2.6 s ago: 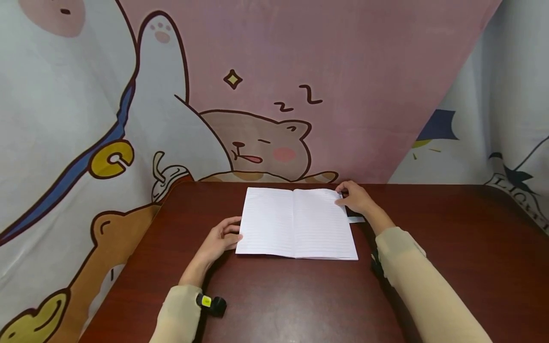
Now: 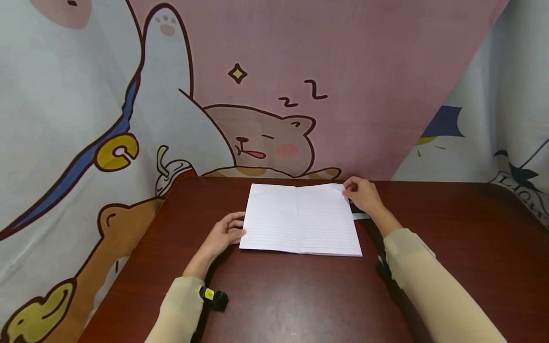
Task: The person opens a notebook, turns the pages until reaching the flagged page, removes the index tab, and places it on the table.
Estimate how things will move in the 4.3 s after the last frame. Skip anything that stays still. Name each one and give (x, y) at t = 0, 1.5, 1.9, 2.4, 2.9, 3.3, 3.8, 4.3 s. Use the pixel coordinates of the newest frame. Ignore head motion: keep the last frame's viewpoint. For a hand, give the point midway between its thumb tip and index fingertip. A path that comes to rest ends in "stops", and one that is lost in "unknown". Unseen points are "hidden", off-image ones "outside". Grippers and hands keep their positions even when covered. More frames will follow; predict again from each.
right hand: (351, 190) (327, 187) (328, 190) (327, 196) (324, 198) (322, 200) (320, 201) (318, 202)

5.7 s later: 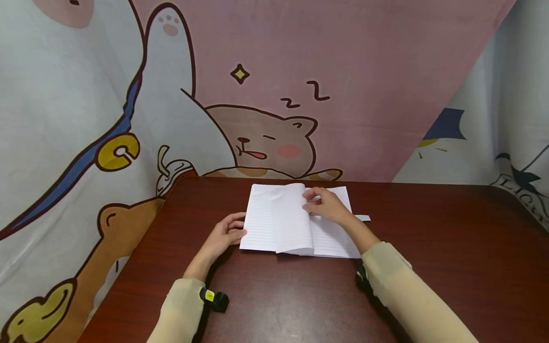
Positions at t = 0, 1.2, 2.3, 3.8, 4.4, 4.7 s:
right hand: (309, 202) (297, 210) (300, 206) (327, 190) (335, 188) (338, 189)

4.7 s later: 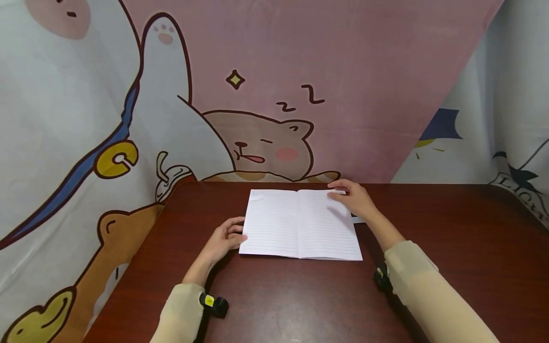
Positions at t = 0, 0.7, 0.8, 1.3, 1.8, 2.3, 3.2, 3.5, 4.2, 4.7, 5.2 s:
right hand: (336, 190) (340, 193) (341, 193) (342, 195) (344, 198) (346, 191) (336, 194) (333, 197) (319, 207) (309, 211) (300, 217)

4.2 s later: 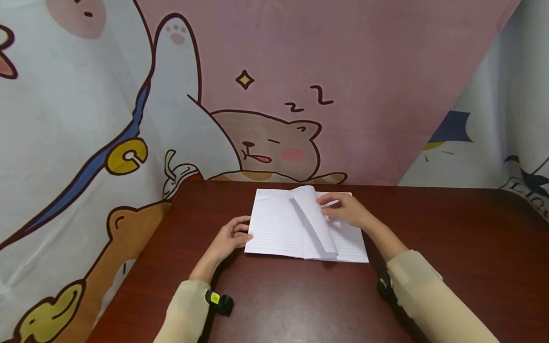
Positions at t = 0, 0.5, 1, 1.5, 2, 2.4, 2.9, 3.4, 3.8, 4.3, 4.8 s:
right hand: (326, 207) (315, 211) (306, 218) (303, 221) (306, 214) (310, 206) (319, 198) (330, 192) (338, 189) (345, 189) (349, 192)

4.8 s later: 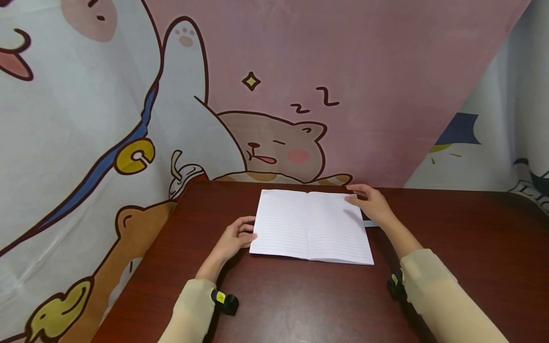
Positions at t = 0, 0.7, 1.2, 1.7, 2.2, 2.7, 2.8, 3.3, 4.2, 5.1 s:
right hand: (354, 193) (356, 200) (357, 204) (358, 205) (362, 200) (363, 203) (362, 202) (354, 200) (343, 200) (337, 204)

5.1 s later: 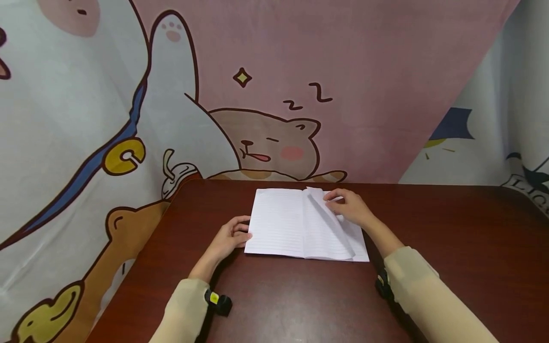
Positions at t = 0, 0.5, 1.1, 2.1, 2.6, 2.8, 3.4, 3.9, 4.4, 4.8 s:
right hand: (332, 202) (328, 204) (321, 207) (314, 208) (309, 208) (306, 209) (302, 214) (301, 213) (304, 209) (309, 205)

